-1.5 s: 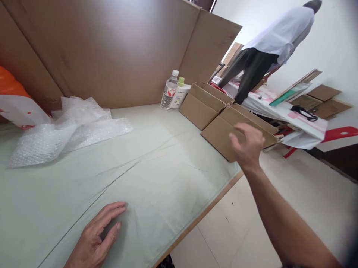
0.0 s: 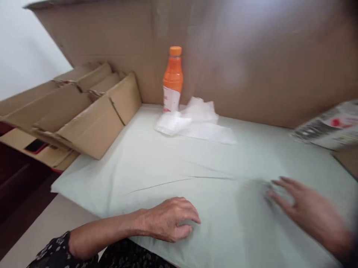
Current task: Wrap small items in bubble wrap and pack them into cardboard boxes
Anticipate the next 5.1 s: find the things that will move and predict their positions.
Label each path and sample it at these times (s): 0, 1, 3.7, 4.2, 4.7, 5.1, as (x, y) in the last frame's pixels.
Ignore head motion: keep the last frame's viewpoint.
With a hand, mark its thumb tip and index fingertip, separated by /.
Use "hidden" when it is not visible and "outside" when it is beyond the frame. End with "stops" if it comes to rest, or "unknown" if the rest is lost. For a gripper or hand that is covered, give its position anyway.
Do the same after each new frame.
cardboard box with red snack packets: (87, 125) (153, 176) hidden hidden (125, 155) (158, 130)
bubble wrap strip: (172, 124) (172, 124) (172, 124) (192, 122) (245, 191) (230, 195)
left hand: (186, 220)/(200, 218) (88, 183)/(63, 157) unknown

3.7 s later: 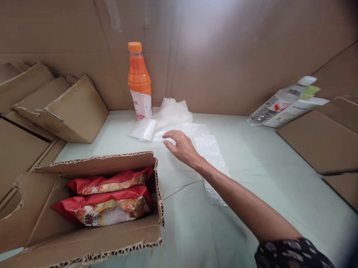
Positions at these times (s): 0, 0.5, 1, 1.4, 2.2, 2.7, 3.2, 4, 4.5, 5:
cardboard box with red snack packets: hidden hidden (97, 190) (136, 147) (148, 146) stops
bubble wrap strip: (211, 160) (211, 160) (211, 160) (211, 160) (210, 158) (213, 163) (215, 161) (219, 183) (216, 183) (212, 194)
bubble wrap strip: (147, 130) (170, 130) (232, 189) (219, 194) (218, 194) (216, 193) (219, 187) (217, 191) (215, 188) (211, 196)
right hand: (165, 139)/(162, 137) (180, 120)/(182, 124) (243, 171)/(245, 174) (228, 185)/(231, 169) (248, 244)/(230, 227) (248, 238)/(230, 227) (260, 209)/(249, 199) (241, 229)/(231, 223) (229, 217)/(217, 207) (221, 224)/(214, 212)

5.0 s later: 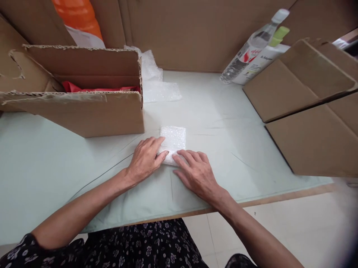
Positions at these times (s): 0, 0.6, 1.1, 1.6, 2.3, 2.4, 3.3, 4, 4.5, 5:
cardboard box with red snack packets: (85, 94) (85, 94) (85, 94) (84, 98) (50, 94) (47, 92) (127, 91) (226, 117) (255, 100) (275, 89)
bubble wrap strip: (173, 143) (160, 169) (169, 168) (198, 47) (108, 110) (106, 111) hidden hidden hidden hidden
bubble wrap strip: (173, 145) (160, 169) (168, 169) (151, 20) (94, 108) (94, 110) hidden hidden hidden hidden
left hand: (164, 151)/(164, 140) (161, 173)/(155, 151) (122, 148)/(106, 112) (65, 135)/(71, 128) (55, 134)/(59, 129) (53, 133)/(58, 127) (112, 133)/(94, 110) (183, 140)/(175, 119) (177, 154)/(186, 149) (179, 157)/(188, 152)
right hand: (178, 164)/(173, 156) (169, 170)/(167, 167) (170, 166)/(170, 166) (143, 45)/outside (103, 105)/(104, 107) (110, 106)/(111, 112) (163, 119)/(165, 105) (221, 152)/(256, 123) unknown

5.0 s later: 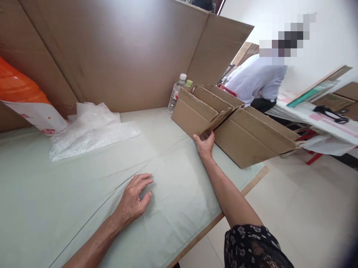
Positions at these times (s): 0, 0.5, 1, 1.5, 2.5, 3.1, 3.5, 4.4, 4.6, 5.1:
cardboard box with red snack packets: (197, 115) (148, 122) stops
cardboard box with purple-white tissue packs: outside outside outside outside (53, 177) (42, 180) (35, 179) (41, 139) (35, 137) (31, 141)
bubble wrap strip: (95, 141) (95, 141) (95, 141) (95, 141) (95, 141) (97, 115) (115, 128) (151, 154) (151, 155) (139, 164)
left hand: (146, 191)/(153, 182) (135, 186)/(141, 178) outside unknown
right hand: (194, 134)/(207, 129) (151, 186)/(147, 172) (131, 207)/(122, 199) (118, 209)/(105, 198) (116, 123)/(116, 120) (118, 102)/(117, 103) unknown

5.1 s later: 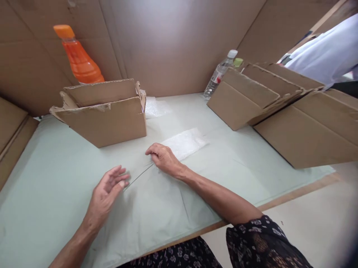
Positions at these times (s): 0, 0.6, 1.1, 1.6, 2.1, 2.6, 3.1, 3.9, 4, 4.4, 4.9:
cardboard box with purple-white tissue packs: (105, 114) (105, 114) (105, 114) (105, 114) (105, 114) (105, 114) (105, 114) (105, 114) (105, 114) (118, 114) (127, 152)
bubble wrap strip: (180, 145) (157, 175) (130, 177) (136, 174) (132, 176) (72, 108) (100, 95) (105, 102) (105, 100) (114, 100) (128, 147)
left hand: (124, 178)/(120, 168) (145, 169)/(145, 152) (99, 174)/(101, 160) (111, 183)/(119, 174) (96, 177)/(98, 173) outside (61, 102)/(74, 106) unknown
right hand: (155, 153)/(145, 154) (164, 157)/(164, 159) (153, 155)/(147, 150) (164, 168)/(158, 163) (157, 165)/(158, 164) (153, 91)/(147, 92) (141, 85)/(136, 95) (129, 93)/(124, 99) (135, 82)/(129, 87) (140, 119)/(143, 112) (162, 185)/(170, 135)

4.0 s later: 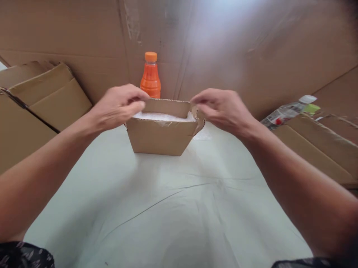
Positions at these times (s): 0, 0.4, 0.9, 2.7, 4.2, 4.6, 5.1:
cardboard box with purple-white tissue packs: (163, 130) (167, 131) (165, 171) hidden (309, 153) stops
cardboard box with white carton: (21, 127) (21, 127) (21, 127) (21, 127) (137, 149) (126, 152) (126, 149)
bubble wrap strip: (163, 117) (168, 117) (169, 168) hidden hidden hidden hidden
bubble wrap strip: (204, 135) (204, 135) (204, 135) (204, 135) (204, 135) (194, 130) (214, 163)
right hand: (200, 109)/(191, 112) (187, 143)/(189, 135) (199, 229)/(218, 171) unknown

